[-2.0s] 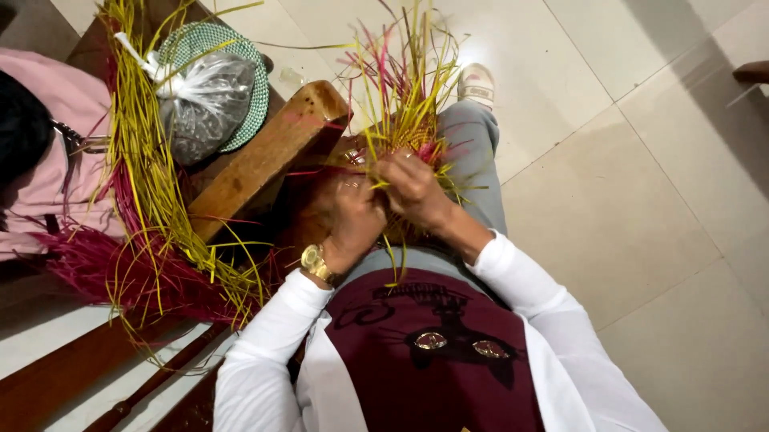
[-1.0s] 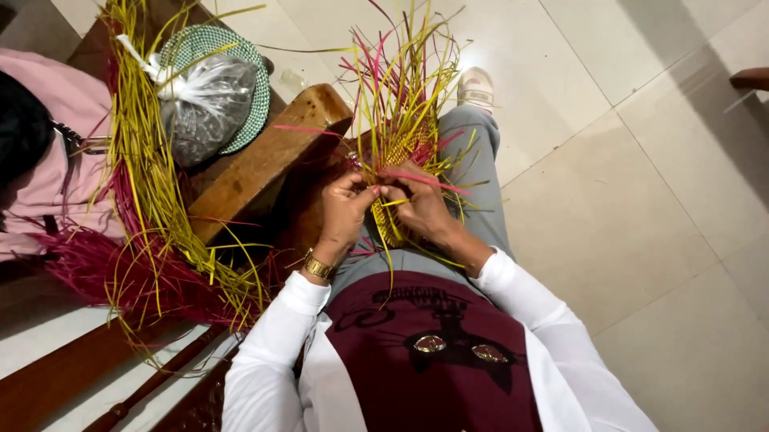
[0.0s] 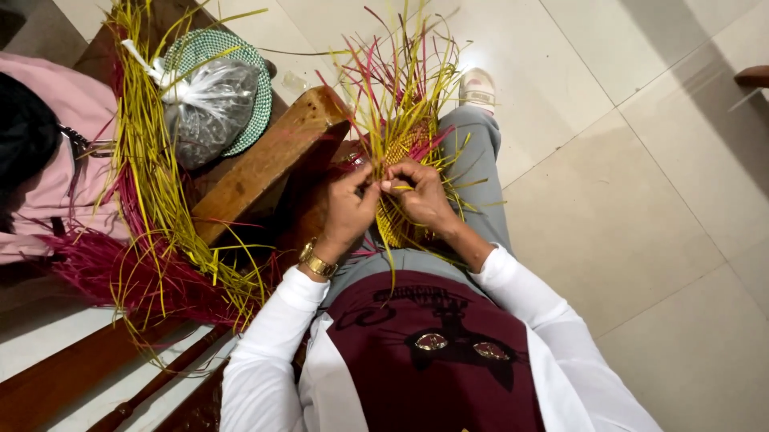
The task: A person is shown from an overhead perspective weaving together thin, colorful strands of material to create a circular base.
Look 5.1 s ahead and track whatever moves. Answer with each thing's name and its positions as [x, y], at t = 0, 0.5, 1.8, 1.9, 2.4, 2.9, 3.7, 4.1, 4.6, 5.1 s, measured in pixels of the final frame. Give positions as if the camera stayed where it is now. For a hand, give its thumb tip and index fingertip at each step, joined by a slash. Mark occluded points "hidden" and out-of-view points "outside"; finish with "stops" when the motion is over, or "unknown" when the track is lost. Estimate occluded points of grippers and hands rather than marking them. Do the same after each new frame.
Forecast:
left hand: [378, 184]/[381, 165] [368, 188]/[364, 186] [364, 180]/[358, 187] [358, 173]/[360, 186] [366, 173]/[370, 183] [370, 188]/[376, 185] [370, 194]/[373, 189] [372, 206]/[371, 189] [373, 189]/[376, 183] [371, 200]/[374, 197]
right hand: [383, 186]/[386, 185] [360, 258]/[350, 232] [374, 196]/[366, 197] [378, 200]/[365, 202] [371, 178]/[372, 182] [373, 181]/[375, 175] [375, 188]/[369, 177] [376, 190]/[372, 169] [377, 185]/[374, 180] [374, 177]/[372, 179]

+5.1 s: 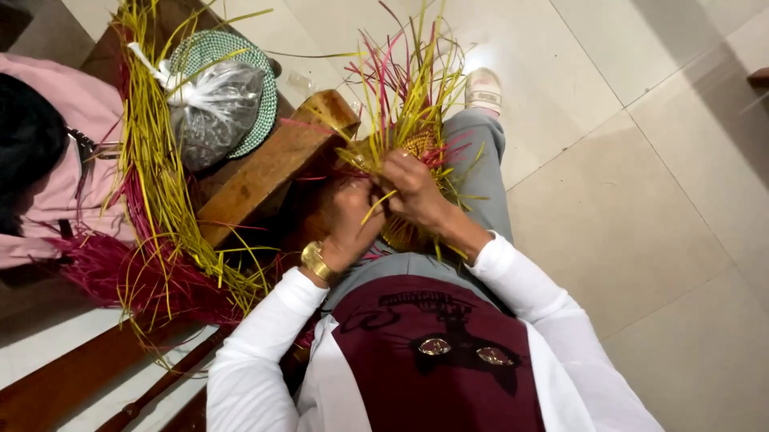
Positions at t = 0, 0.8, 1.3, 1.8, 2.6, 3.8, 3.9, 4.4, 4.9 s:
left hand: [374, 198]/[376, 194] [379, 183]/[379, 179] [378, 188]/[383, 181] [381, 186]/[378, 181] [367, 178]/[371, 184] [378, 181]/[381, 182] stops
right hand: [376, 175]/[375, 176] [387, 177]/[384, 180] [383, 191]/[380, 186] [386, 186]/[384, 182] [388, 191]/[382, 183] [405, 160]/[415, 168] [394, 166]/[399, 173] [403, 176]/[396, 173] [378, 188]/[380, 180]

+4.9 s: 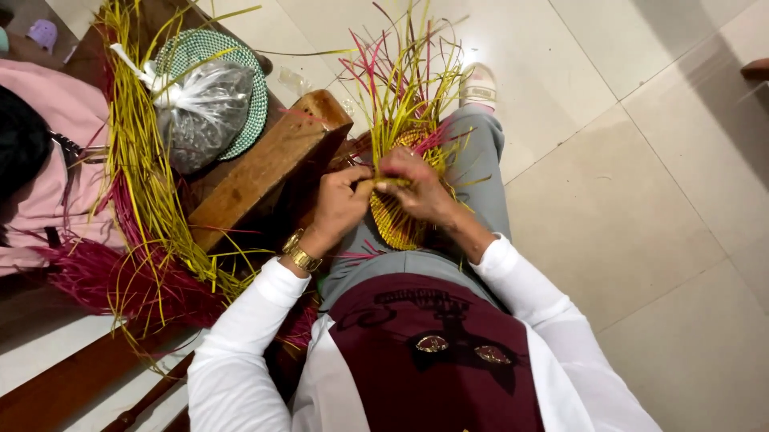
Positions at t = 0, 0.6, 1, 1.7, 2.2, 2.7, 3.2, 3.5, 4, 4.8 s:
left hand: [372, 184]/[378, 181] [367, 177]/[375, 173] [365, 180]/[374, 179] [380, 174]/[384, 167] [374, 169]/[366, 180] [378, 165]/[369, 172] [363, 191]/[368, 184] [368, 186]/[372, 186] [368, 172]/[371, 171] [350, 185]/[355, 187]
right hand: [374, 187]/[376, 179] [385, 181]/[382, 168] [378, 181]/[374, 183] [379, 172]/[381, 167] [374, 202]/[379, 191] [370, 204]/[363, 176] [381, 206]/[376, 196] [379, 206]/[370, 192] [379, 204]/[371, 196] [403, 231]/[374, 217]

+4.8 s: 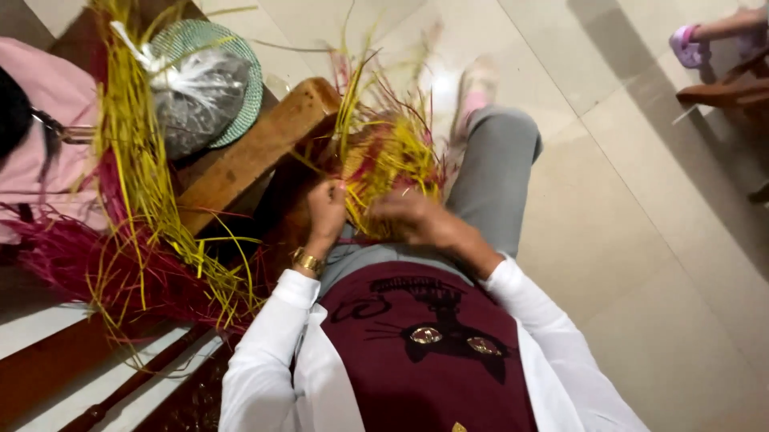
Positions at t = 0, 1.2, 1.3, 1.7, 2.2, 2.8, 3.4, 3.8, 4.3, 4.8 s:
yellow and pink woven straw disc: [387, 178] [484, 158] [485, 152] [445, 83] [391, 149] [405, 180] [411, 185] [403, 186] [406, 187] [411, 183]
left hand: [341, 186]/[345, 189] [492, 243]/[491, 235] [489, 240]/[486, 234] [386, 140]/[393, 155] [349, 144]/[342, 134] [383, 188]/[384, 184] [381, 196]/[383, 198] [379, 190]/[374, 181] [384, 193]/[383, 187] [388, 187]/[377, 185]
right hand: [397, 227]/[369, 213] [494, 72]/[452, 68] [492, 83]/[454, 77] [474, 113]/[457, 101] [767, 376]/[664, 320] [391, 195]/[391, 178] [368, 171]/[357, 140] [434, 109]/[444, 71] [385, 197]/[379, 182] [355, 223]/[352, 226]

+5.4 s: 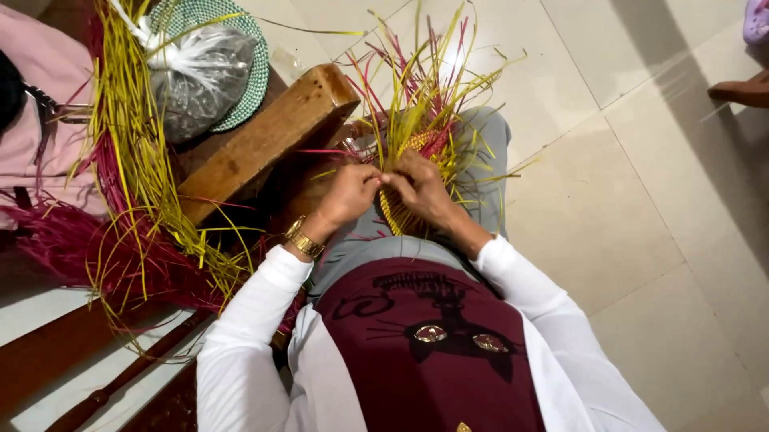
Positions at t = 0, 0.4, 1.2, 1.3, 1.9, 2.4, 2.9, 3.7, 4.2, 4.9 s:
left hand: [378, 181]/[383, 183] [376, 170]/[378, 176] [377, 182]/[385, 181] [376, 179]/[383, 181] [376, 182]/[383, 184] [381, 179]/[387, 175] [387, 178]/[388, 181] [396, 176]/[391, 180] [392, 184]/[400, 177] [379, 168]/[382, 173]
right hand: [383, 177]/[390, 176] [370, 191]/[376, 178] [382, 174]/[384, 169] [381, 177]/[381, 173] [381, 180]/[379, 169] [388, 164]/[388, 170] [388, 190]/[387, 190] [398, 194]/[396, 198] [394, 185]/[392, 173] [393, 189]/[391, 167]

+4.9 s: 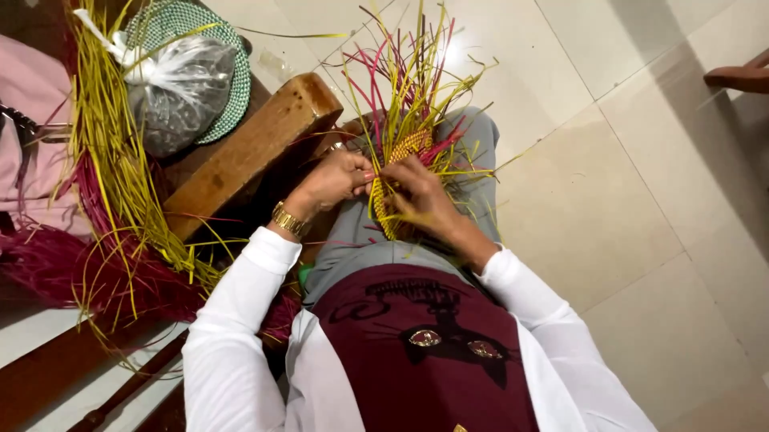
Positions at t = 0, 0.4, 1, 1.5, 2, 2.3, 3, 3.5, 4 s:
right hand: [384, 194]/[381, 172] [377, 193]/[371, 191] [392, 171]/[400, 176] [380, 174]/[378, 169] [391, 176]/[391, 171] [376, 180]/[373, 164] [384, 177]/[383, 172] stops

